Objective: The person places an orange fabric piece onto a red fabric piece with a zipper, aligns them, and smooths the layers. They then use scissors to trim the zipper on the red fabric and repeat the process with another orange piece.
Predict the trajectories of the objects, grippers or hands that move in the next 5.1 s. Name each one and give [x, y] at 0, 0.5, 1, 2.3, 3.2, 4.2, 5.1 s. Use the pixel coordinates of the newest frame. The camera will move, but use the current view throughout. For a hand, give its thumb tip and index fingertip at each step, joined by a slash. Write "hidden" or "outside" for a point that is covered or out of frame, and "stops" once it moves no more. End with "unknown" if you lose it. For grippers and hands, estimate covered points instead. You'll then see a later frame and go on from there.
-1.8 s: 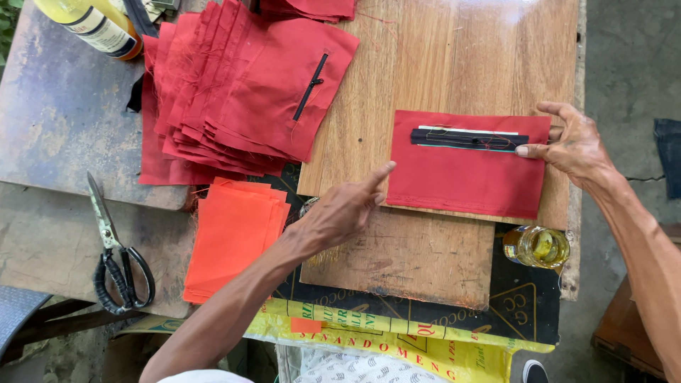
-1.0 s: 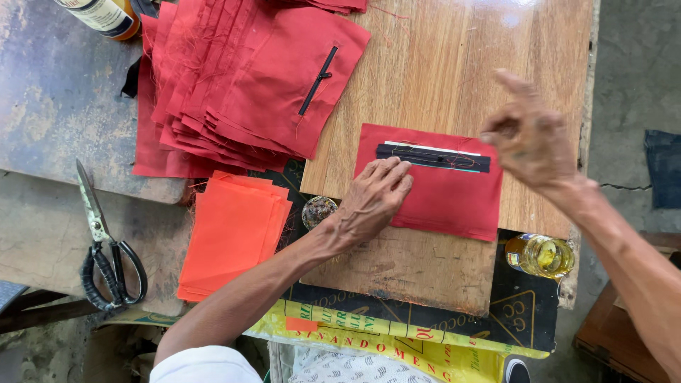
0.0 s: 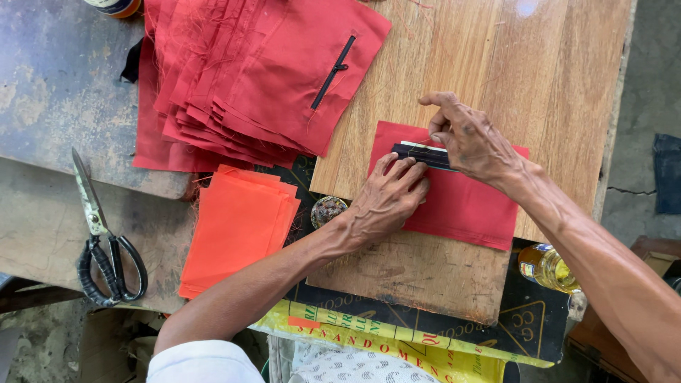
left hand: [420, 198]/[421, 182] [421, 198]/[422, 182] [415, 199]/[425, 183] [410, 204]/[429, 188] [414, 205]/[428, 189] [410, 212]/[430, 191] [399, 199]/[405, 176]
right hand: [439, 133]/[426, 101] [444, 138]/[427, 94] [422, 121]/[418, 89] [441, 148]/[430, 100] [432, 137]/[419, 115] [440, 126]/[440, 95] [418, 150]/[438, 92]

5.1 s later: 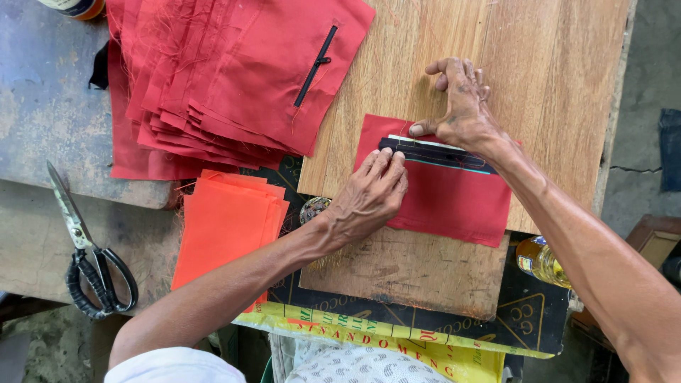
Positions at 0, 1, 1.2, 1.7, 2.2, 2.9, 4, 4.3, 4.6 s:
left hand: [393, 193]/[398, 168] [393, 195]/[402, 178] [394, 196]/[404, 178] [400, 193]/[404, 176] [399, 194]/[404, 179] [407, 201]/[415, 185] [404, 199]/[417, 182] stops
right hand: [411, 139]/[431, 76] [397, 126]/[431, 61] [397, 126]/[431, 60] [408, 147]/[438, 54] [399, 134]/[443, 45] [482, 144]/[470, 91] [468, 161]/[458, 129] [496, 152]/[496, 125] [489, 163]/[487, 158]

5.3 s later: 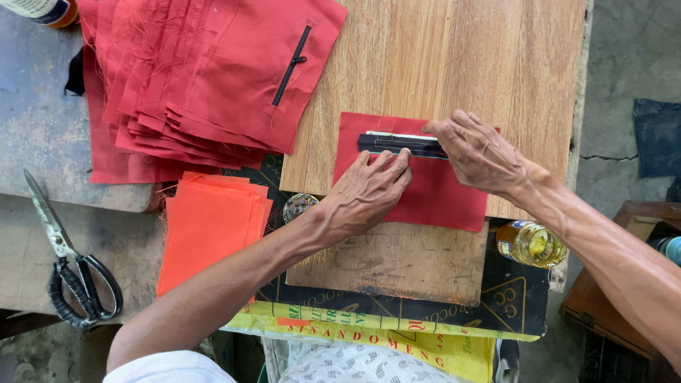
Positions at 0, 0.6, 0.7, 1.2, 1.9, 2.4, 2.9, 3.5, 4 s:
left hand: [386, 193]/[403, 170] [387, 192]/[402, 170] [387, 192]/[402, 170] [387, 192]/[405, 169] [383, 191]/[400, 168] [399, 186]/[405, 170] [405, 187]/[415, 163] stops
right hand: [456, 146]/[434, 129] [456, 139]/[432, 113] [457, 135]/[435, 113] [497, 121]/[495, 110] [564, 56]/[589, 40] [463, 147]/[449, 115] [493, 124]/[492, 119] [477, 143]/[460, 114] [477, 129]/[472, 88]

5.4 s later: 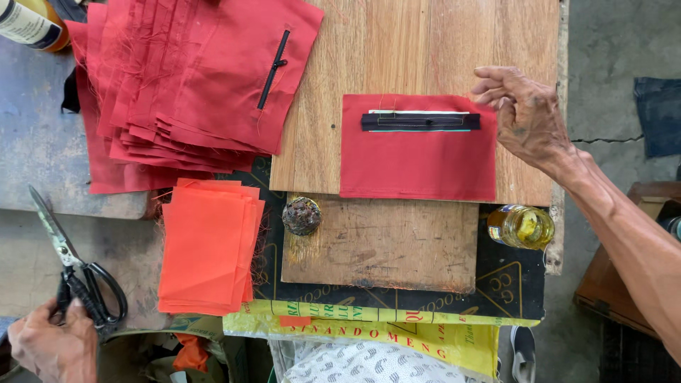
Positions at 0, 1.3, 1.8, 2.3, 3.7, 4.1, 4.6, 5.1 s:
black-handled scissors: [72, 262] [90, 264] [233, 182] [382, 136] [338, 160] [378, 140] [376, 136] [391, 112]
left hand: [75, 315]/[55, 315] [115, 303]/[85, 296] [224, 231]/[220, 205] [333, 158]/[343, 137] [295, 183]/[308, 160] [333, 150]/[335, 149] [330, 148]/[333, 144] [342, 127]/[347, 112]
right hand: [508, 94]/[481, 71] [482, 105]/[460, 75] [480, 110]/[456, 77] [480, 108]/[457, 76] [507, 77]/[492, 42] [464, 91]/[468, 49] [540, 30]/outside [471, 89]/[510, 22]

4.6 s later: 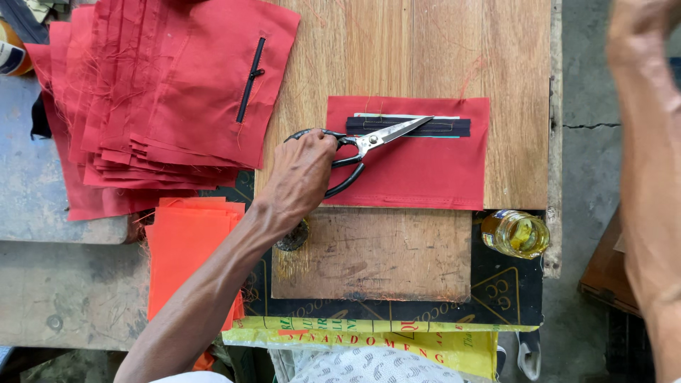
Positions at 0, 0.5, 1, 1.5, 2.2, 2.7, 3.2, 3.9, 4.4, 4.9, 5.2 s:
black-handled scissors: [365, 143] [378, 118] [397, 105] [344, 108] outside outside [3, 267] outside stops
left hand: [317, 156]/[321, 152] [329, 134]/[333, 117] [349, 110]/[348, 106] [308, 137]/[299, 123] [39, 306]/[35, 313] [31, 269]/outside [51, 247]/[19, 241] [297, 236]/[285, 204] [295, 231]/[283, 200] stops
right hand: [537, 20]/outside [465, 85]/[505, 11] [460, 82]/[500, 34] [579, 29]/[575, 38] [559, 49]/[599, 5] [586, 81]/[604, 44] [663, 145]/outside [565, 176]/[676, 107] [579, 211]/[619, 177] [558, 156]/[601, 108] [547, 176]/[599, 139]

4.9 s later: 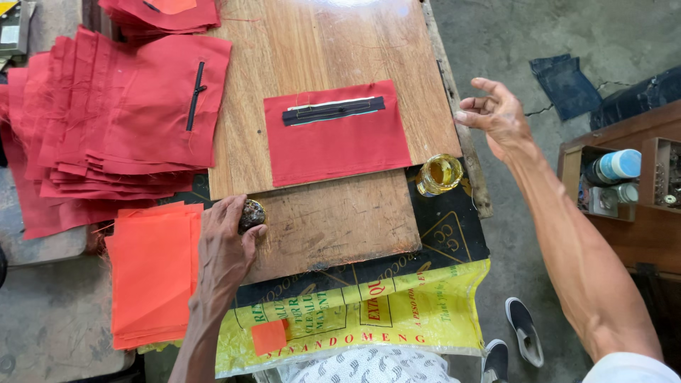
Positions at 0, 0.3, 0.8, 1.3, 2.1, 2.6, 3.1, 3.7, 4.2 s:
orange fabric piece: [156, 274] [156, 274] [156, 274] [156, 274] [156, 274] [156, 274] [156, 283] [220, 227] [375, 228]
left hand: [261, 227]/[242, 194] [259, 228]/[241, 195] [261, 231]/[243, 196] [262, 228]/[242, 197] [203, 238]/[195, 221] [183, 264]/[166, 256] [180, 257]/[176, 262] [174, 234]/[184, 215] [336, 211]/[350, 211]
right hand: [457, 121]/[473, 83] [462, 144]/[486, 107] [462, 150]/[467, 105] [498, 182]/[514, 147] [510, 145]/[530, 114] [383, 129]/[386, 95] [372, 127]/[379, 92] [426, 140]/[461, 100] [421, 205]/[447, 151]

